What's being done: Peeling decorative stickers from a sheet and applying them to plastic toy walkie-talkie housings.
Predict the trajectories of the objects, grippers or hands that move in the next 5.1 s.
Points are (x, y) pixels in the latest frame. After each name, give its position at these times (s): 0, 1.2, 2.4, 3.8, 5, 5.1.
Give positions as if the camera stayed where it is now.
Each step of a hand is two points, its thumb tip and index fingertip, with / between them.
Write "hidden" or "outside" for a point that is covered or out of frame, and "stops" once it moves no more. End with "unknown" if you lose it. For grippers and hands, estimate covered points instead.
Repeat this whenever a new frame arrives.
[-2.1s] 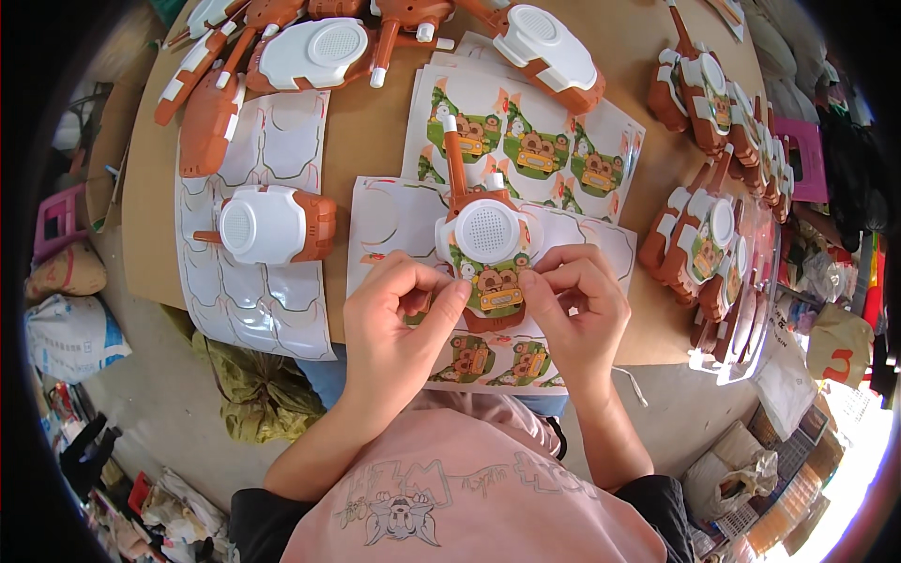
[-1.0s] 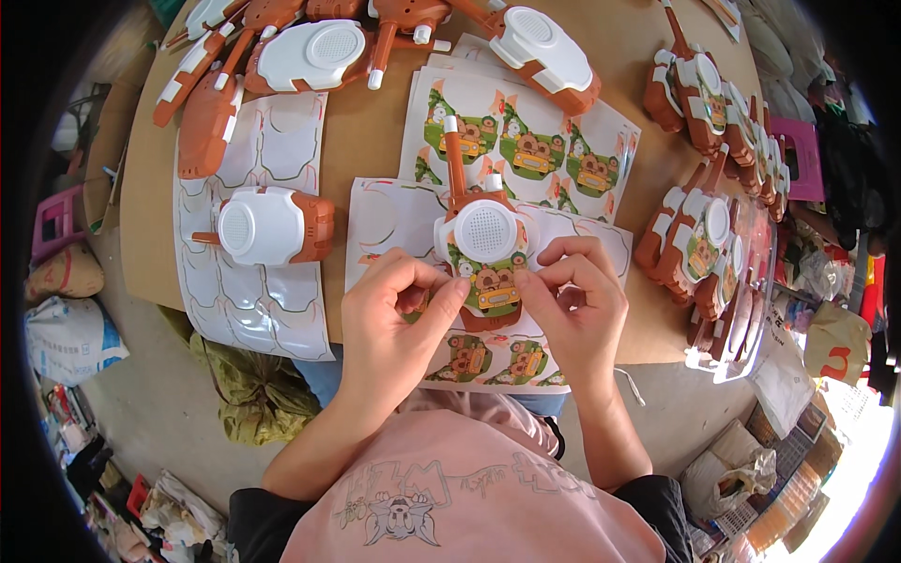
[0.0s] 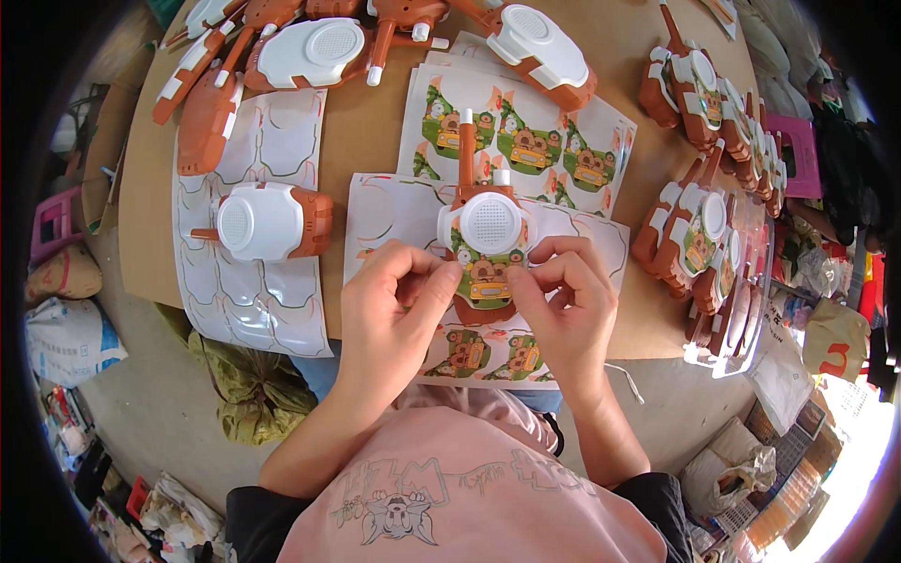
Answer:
green cartoon bus sticker: (487, 279) (498, 277) (507, 286) (516, 298) (490, 283) (491, 282)
left hand: (454, 269)/(439, 282) (467, 280)/(450, 282) (506, 325)/(451, 193) (460, 303)/(445, 301) (460, 278)/(444, 283) (461, 277)/(446, 282)
right hand: (512, 276)/(530, 284) (523, 271)/(538, 278) (541, 281)/(536, 279) (551, 310)/(546, 304) (514, 283)/(527, 279) (515, 283)/(527, 279)

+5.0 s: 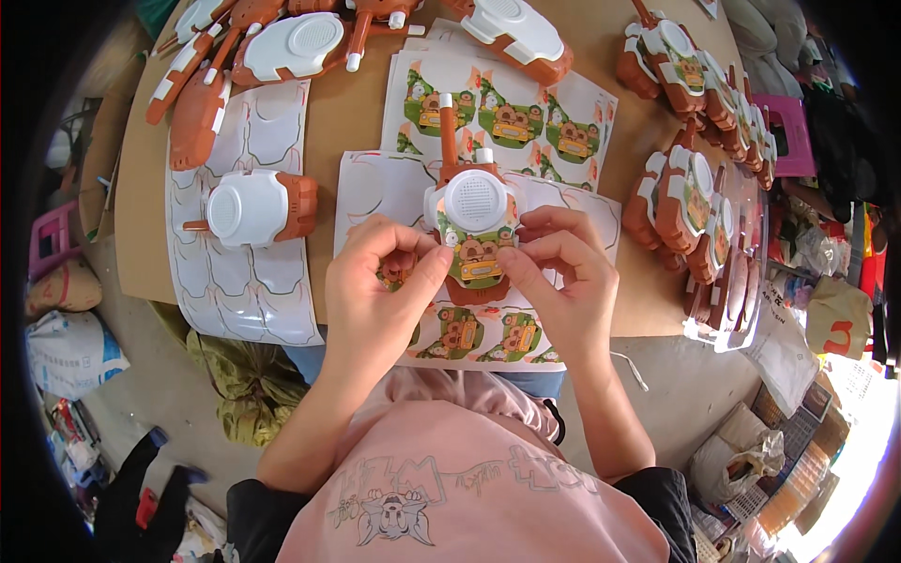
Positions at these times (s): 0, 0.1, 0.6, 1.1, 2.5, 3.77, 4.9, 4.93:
brown and white toy walkie-talkie: (476, 225) (476, 225) (476, 225) (478, 223) (474, 223) (477, 230) (602, 141) (602, 141)
left hand: (446, 253)/(431, 259) (447, 253)/(433, 259) (449, 249)/(434, 256) (450, 249)/(435, 255) (443, 255)/(422, 249) (473, 270)/(446, 188) (420, 259)/(409, 192) (419, 262)/(408, 195)
right hand: (501, 258)/(515, 254) (502, 258)/(515, 254) (505, 257)/(515, 257) (503, 254)/(515, 255) (500, 253)/(530, 251) (511, 211)/(516, 185) (565, 165)/(597, 106) (570, 161)/(602, 106)

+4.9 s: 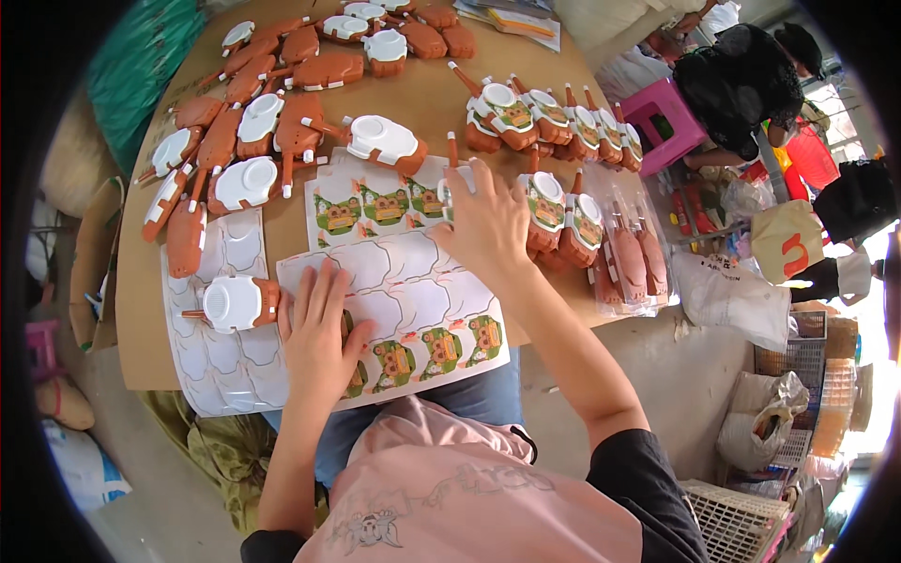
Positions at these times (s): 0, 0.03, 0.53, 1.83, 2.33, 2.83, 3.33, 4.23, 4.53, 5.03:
brown and white toy walkie-talkie: (465, 197) (465, 197) (486, 199) stops
brown and white toy walkie-talkie: (239, 303) (239, 303) (239, 303) (239, 303) (239, 303) (239, 303) (239, 303) (246, 296) (267, 297) (367, 305)
green cartoon bus sticker: (345, 325) (345, 325) (345, 325) (345, 325) (345, 325) (345, 325) (335, 333) (388, 215) (452, 252) (424, 307)
left hand: (361, 324)/(340, 273) (361, 327)/(340, 276) (311, 352)/(294, 295) (307, 329)/(296, 324) (313, 356)/(298, 302) (322, 368)/(295, 292) (318, 370)/(295, 289) (281, 333)/(202, 271) (293, 326)/(252, 263) (389, 356)/(363, 320)
right hand: (446, 225)/(455, 173) (450, 221)/(459, 172) (422, 319)/(407, 262) (353, 309)/(337, 299) (353, 319)/(328, 302) (349, 333)/(333, 304) (338, 319)/(341, 314) (397, 255)/(397, 225) (467, 257)/(470, 244) (447, 320)/(452, 305)

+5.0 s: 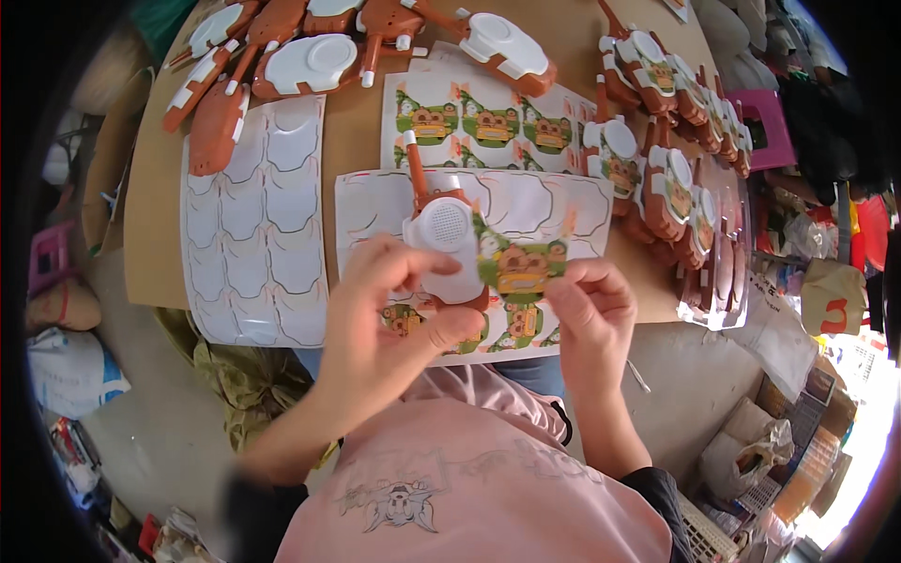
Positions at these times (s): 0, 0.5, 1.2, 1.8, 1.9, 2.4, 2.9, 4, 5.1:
green cartoon bus sticker: (522, 267) (456, 308) (454, 298) (459, 287) (457, 282) (458, 279) (459, 280) (464, 282) (459, 275)
left hand: (474, 324)/(448, 271) (428, 329)/(417, 331) (427, 311)/(413, 319) (428, 289)/(412, 309) (427, 283)/(409, 305) (428, 280)/(410, 300) (428, 283)/(411, 301) (431, 281)/(414, 300) (428, 275)/(411, 292)
right hand: (552, 294)/(560, 277) (499, 306)/(512, 306) (495, 301)/(501, 297) (491, 280)/(500, 283) (490, 275)/(500, 279) (488, 268)/(497, 271) (486, 270)/(499, 273) (495, 274)/(506, 275) (488, 268)/(499, 270)

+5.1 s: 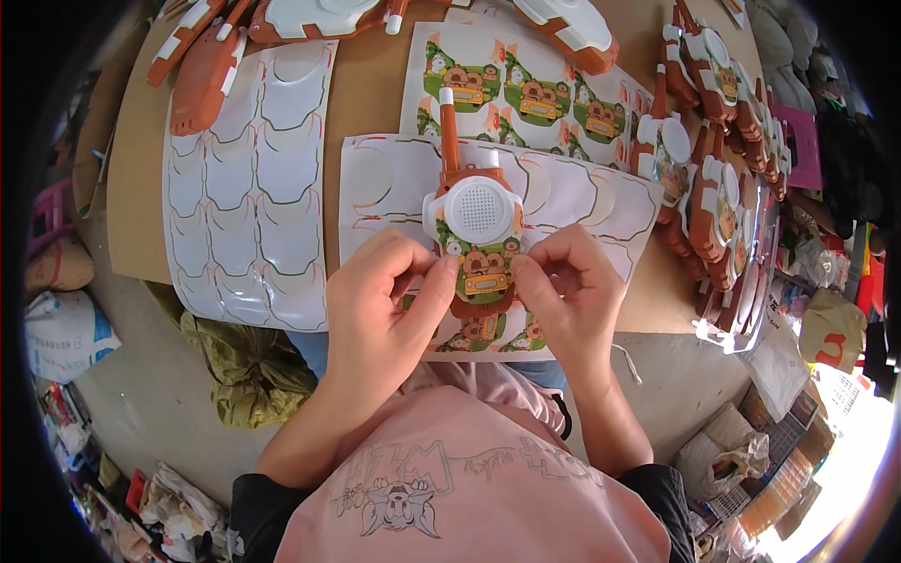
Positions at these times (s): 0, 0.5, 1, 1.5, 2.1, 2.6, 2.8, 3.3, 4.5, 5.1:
green cartoon bus sticker: (484, 270) (484, 268) (486, 269) (485, 266) (488, 265) (480, 263) (483, 264) (482, 261) (471, 257) (490, 265)
left hand: (447, 265)/(426, 282) (448, 265)/(426, 280) (450, 264)/(427, 279) (449, 264)/(426, 279) (456, 265)/(432, 275) (444, 255)/(424, 273) (446, 257)/(423, 272) (448, 254)/(418, 216) (456, 252)/(426, 193) (483, 261)/(455, 165)

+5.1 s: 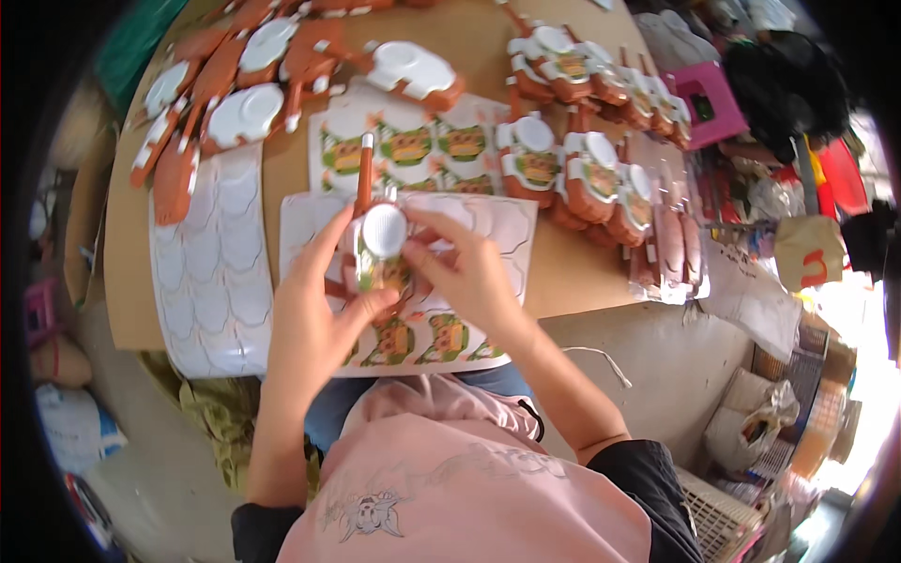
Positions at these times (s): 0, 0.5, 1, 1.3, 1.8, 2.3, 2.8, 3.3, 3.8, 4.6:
brown and white toy walkie-talkie: (381, 251) (538, 140) (546, 140) stops
green cartoon bus sticker: (381, 277) (548, 160) (555, 153) stops
mostly peeled sticker sheet: (408, 281) (408, 281) (408, 281) (383, 282) (381, 321) (356, 256) (324, 231) (348, 244) (278, 242) (341, 246)
full cartoon sticker sheet: (405, 180) (405, 180) (405, 180) (401, 201) (397, 209) (385, 220) stops
left hand: (386, 281)/(348, 215) (531, 145)/(495, 109) (467, 195)/(454, 131) (350, 294)/(365, 220) (335, 267)/(347, 203) (266, 269)/(231, 205) (238, 265)/(201, 208) (281, 334)/(222, 211) (242, 393)/(204, 328) (226, 346)/(196, 273)
right hand: (412, 250)/(408, 211) (611, 250)/(612, 221) (629, 258)/(628, 239) (603, 257)/(602, 236) (407, 255)/(387, 206) (442, 204)/(427, 159) (344, 331)/(341, 184) (361, 344)/(312, 242) (443, 286)/(479, 156) (486, 310)/(491, 225)

